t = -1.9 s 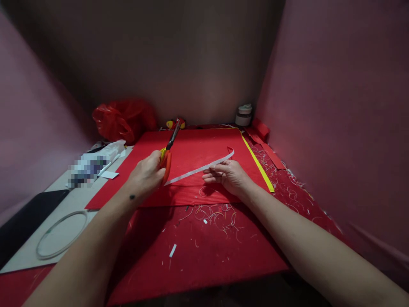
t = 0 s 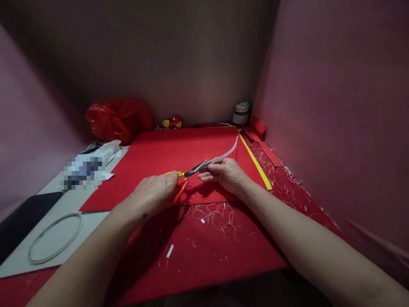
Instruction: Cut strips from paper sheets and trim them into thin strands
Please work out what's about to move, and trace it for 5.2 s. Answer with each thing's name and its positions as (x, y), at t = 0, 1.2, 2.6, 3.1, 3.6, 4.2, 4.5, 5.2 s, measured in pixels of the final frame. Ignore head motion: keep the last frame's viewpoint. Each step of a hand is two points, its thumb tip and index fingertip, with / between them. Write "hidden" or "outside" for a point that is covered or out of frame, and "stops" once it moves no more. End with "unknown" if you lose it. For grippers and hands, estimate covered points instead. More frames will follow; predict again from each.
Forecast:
right hand: (206, 167)/(203, 167) (202, 171)/(200, 171) (208, 164)/(211, 164) (208, 165)/(210, 165) (206, 167)/(208, 167) (211, 161)/(213, 162) (209, 163)/(212, 163) (206, 164)/(209, 164)

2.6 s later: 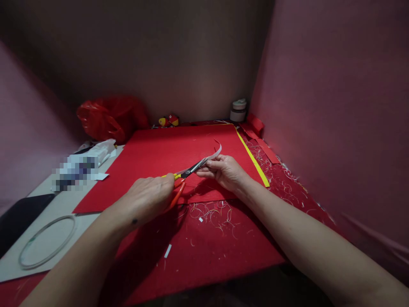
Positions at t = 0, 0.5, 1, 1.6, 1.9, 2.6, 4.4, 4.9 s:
scissors with orange and yellow handles: (182, 176) (182, 176) (183, 176) (183, 176) (184, 176) (184, 176) hidden (169, 157)
long white paper strip: (208, 159) (209, 159) (209, 160) (208, 159) (211, 156) (210, 157) (185, 171) (199, 161)
right hand: (205, 162)/(208, 162) (205, 163)/(208, 164) (203, 165)/(205, 166) (208, 159)/(210, 160) (206, 161)/(210, 161) (203, 163)/(207, 163) (208, 160)/(209, 160) (217, 154)/(216, 151)

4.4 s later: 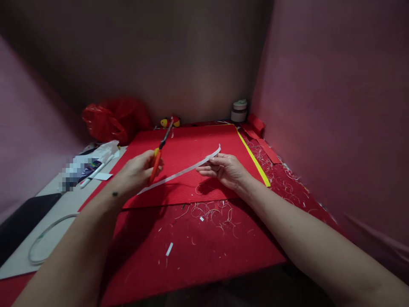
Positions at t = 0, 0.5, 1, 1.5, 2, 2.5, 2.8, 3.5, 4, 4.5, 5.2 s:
scissors with orange and yellow handles: hidden (171, 157) (178, 158) (159, 155) (180, 173) (183, 174) stops
long white paper strip: (186, 171) (200, 161) (193, 171) (191, 169) (201, 164) (204, 161) (205, 162) (207, 161) (208, 159) stops
right hand: (209, 160)/(210, 160) (218, 154)/(216, 152) (202, 167)/(203, 168) (203, 165)/(206, 164) (204, 165)/(205, 165) (204, 166)/(205, 166) (204, 166)/(205, 166) (204, 166)/(205, 167) (207, 161)/(208, 160) (206, 163)/(208, 163) (204, 165)/(206, 165)

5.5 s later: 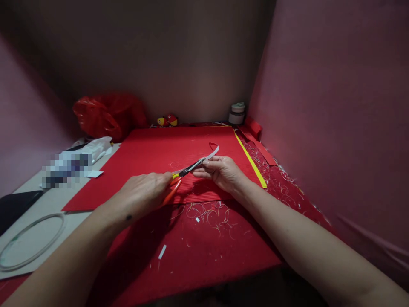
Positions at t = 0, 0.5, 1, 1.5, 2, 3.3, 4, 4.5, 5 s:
scissors with orange and yellow handles: (180, 175) (180, 174) (180, 174) (181, 175) (182, 175) (177, 157) (180, 160) (170, 160) (178, 178)
long white paper strip: (207, 158) (208, 156) (208, 158) (206, 159) (205, 159) (197, 168) (197, 172) (196, 171) (202, 163)
left hand: (172, 186)/(167, 189) (169, 186)/(166, 192) (169, 187)/(167, 192) (169, 187)/(168, 192) (174, 187)/(171, 190) (187, 179)/(182, 172) (187, 181)/(184, 175) (169, 177)/(162, 178) (172, 196)/(163, 197)
right hand: (203, 163)/(204, 163) (204, 161)/(207, 161) (202, 163)/(202, 163) (201, 164)/(201, 164) (201, 165)/(199, 164) (198, 168)/(199, 168) (194, 175)/(194, 177) (196, 172)/(196, 173) (200, 168)/(200, 168)

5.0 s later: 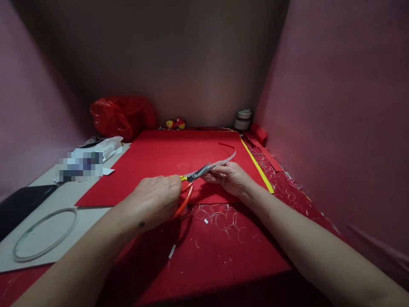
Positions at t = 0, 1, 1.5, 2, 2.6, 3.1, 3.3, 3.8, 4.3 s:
right hand: (210, 170)/(211, 169) (209, 172)/(208, 173) (209, 172)/(208, 173) (208, 174)/(207, 174) (206, 176)/(205, 176) (207, 173)/(206, 175) (206, 174)/(206, 173) (205, 177)/(202, 174) (207, 174)/(206, 174)

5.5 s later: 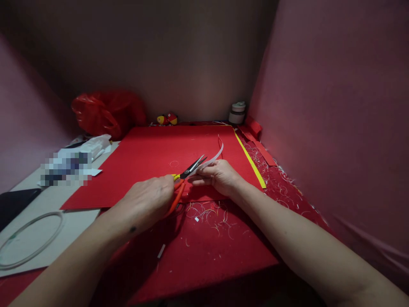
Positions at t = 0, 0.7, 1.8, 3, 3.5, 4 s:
scissors with orange and yellow handles: (181, 177) (181, 180) (154, 157) (155, 163) (153, 161) (149, 162)
long white paper strip: (204, 165) (207, 163) (194, 172) (192, 172) (188, 170) (190, 169)
left hand: (175, 193)/(170, 195) (179, 193)/(170, 195) (162, 174)/(160, 176) (163, 184)/(160, 179) (161, 183)/(158, 178) (158, 184)/(158, 179)
right hand: (195, 172)/(195, 173) (194, 174)/(193, 172) (196, 172)/(195, 174) (197, 173)/(195, 175) (203, 164)/(201, 166) (206, 162)/(206, 164)

